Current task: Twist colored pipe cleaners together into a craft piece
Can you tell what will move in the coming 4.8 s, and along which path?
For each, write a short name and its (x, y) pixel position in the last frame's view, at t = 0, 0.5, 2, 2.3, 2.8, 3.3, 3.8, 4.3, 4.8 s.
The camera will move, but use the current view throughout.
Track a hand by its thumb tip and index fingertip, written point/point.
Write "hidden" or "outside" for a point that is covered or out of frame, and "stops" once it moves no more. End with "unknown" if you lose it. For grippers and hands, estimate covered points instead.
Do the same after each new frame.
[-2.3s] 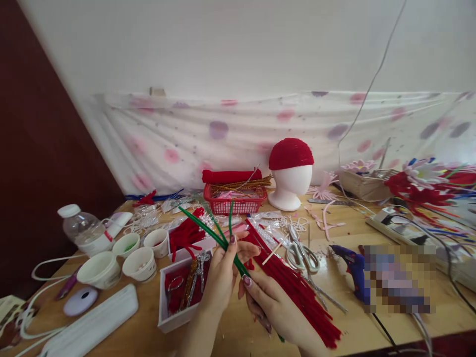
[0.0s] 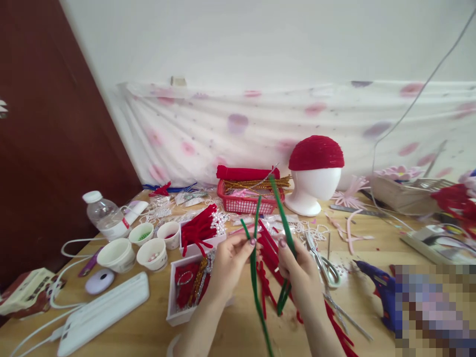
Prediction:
bunch of green pipe cleaners: (269, 260) (264, 242) (279, 243) (287, 241) (319, 228) (323, 229) (324, 232) (326, 238) (342, 249)
left hand: (259, 239)/(260, 236) (260, 230)/(265, 227) (276, 252)/(271, 272) (283, 246)/(278, 264) (280, 268)/(280, 288) (270, 282)/(266, 309) (275, 293)/(272, 318) (279, 311)/(278, 336) (269, 293)/(262, 317)
right hand: (277, 241)/(272, 241) (261, 234)/(261, 239) (268, 245)/(273, 255) (279, 226)/(287, 242) (320, 211)/(326, 221) (329, 207)/(335, 216) (334, 210)/(339, 219) (334, 216)/(339, 224) (363, 224)/(362, 235)

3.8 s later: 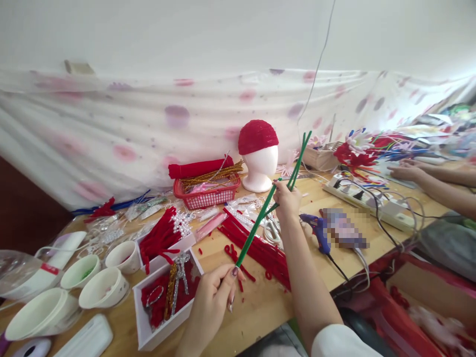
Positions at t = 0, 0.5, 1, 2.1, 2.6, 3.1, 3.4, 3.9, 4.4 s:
bunch of green pipe cleaners: (269, 201) (272, 205) (284, 210) (279, 219) (280, 215) (273, 217) (271, 220) (273, 214) (262, 212)
left hand: (240, 267)/(243, 289) (244, 280)/(249, 301) (235, 270)/(235, 292) (212, 272)/(220, 296) (215, 275)/(217, 299) (205, 290)/(214, 317) (207, 286)/(215, 316) (221, 297)/(225, 292) (248, 241)/(242, 223)
right hand: (275, 181)/(279, 187) (276, 186)/(281, 191) (295, 186)/(295, 195) (305, 187)/(295, 206) (301, 183)/(289, 203) (290, 185)/(281, 207) (290, 185)/(283, 207) (281, 184)/(276, 208) (262, 184)/(259, 214)

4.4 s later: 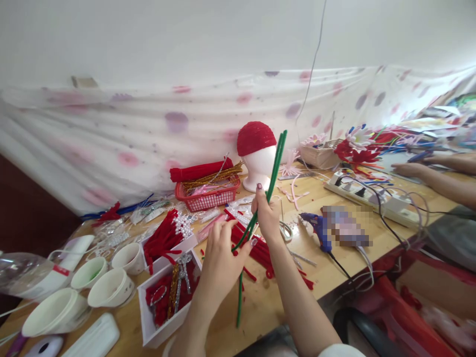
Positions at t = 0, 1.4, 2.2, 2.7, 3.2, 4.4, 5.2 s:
bunch of green pipe cleaners: (259, 210) (222, 224) (223, 231) (221, 229) (219, 227) (209, 237) (206, 239)
left hand: (246, 239)/(240, 222) (219, 203)/(225, 204) (227, 209)/(230, 212) (224, 210)/(226, 215) (218, 208)/(218, 213) (201, 214)/(208, 221) (174, 207)/(194, 212)
right hand: (257, 183)/(256, 212) (231, 224)/(228, 236) (230, 225)/(226, 234) (227, 228)/(225, 234) (225, 230)/(220, 233) (213, 240)/(201, 240) (209, 245)/(205, 254)

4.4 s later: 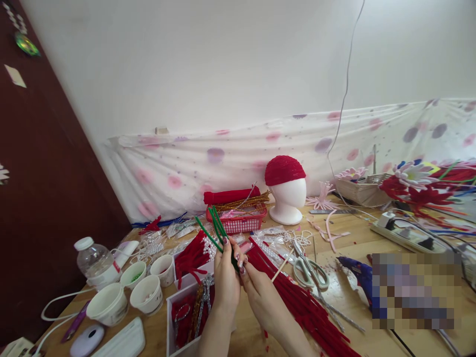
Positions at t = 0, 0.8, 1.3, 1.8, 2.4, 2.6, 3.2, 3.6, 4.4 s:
bunch of green pipe cleaners: (235, 262) (232, 263) (229, 262) (236, 266) (237, 270) (236, 271) (224, 279) (223, 279) (228, 266)
left hand: (231, 237)/(235, 246) (213, 227)/(225, 234) (212, 219)/(219, 223) (224, 220)/(228, 226) (220, 218)/(225, 225) (212, 220)/(214, 232) (196, 221)/(187, 248) (188, 214)/(184, 242) (196, 200)/(190, 218)
right hand: (238, 266)/(227, 264) (234, 270)/(230, 280) (232, 271)/(231, 285) unknown

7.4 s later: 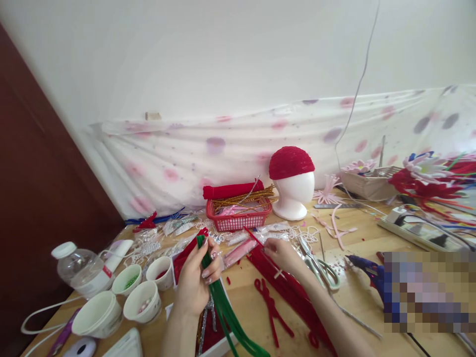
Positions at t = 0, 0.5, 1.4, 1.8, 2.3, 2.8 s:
bunch of green pipe cleaners: (222, 300) (231, 267) (251, 289) (258, 299) (268, 294) (271, 276)
red pipe cleaner: (274, 258) (269, 256) (261, 294) (272, 310) (283, 310) (300, 297)
left hand: (214, 241)/(212, 245) (228, 219)/(230, 216) (235, 224)/(239, 223) (230, 232)/(234, 229) (244, 230)/(248, 222) (250, 227)/(255, 221)
right hand: (267, 249)/(264, 253) (260, 226)/(260, 226) (279, 264)/(272, 268) (303, 277)/(307, 290) (272, 287)/(269, 289) (295, 272)/(288, 271)

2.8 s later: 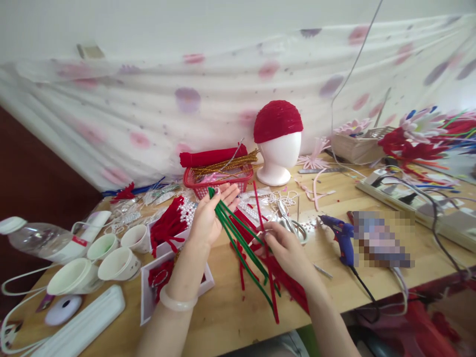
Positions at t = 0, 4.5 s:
bunch of green pipe cleaners: (239, 238) (296, 276)
right hand: (264, 233)/(259, 232) (282, 280)/(275, 283)

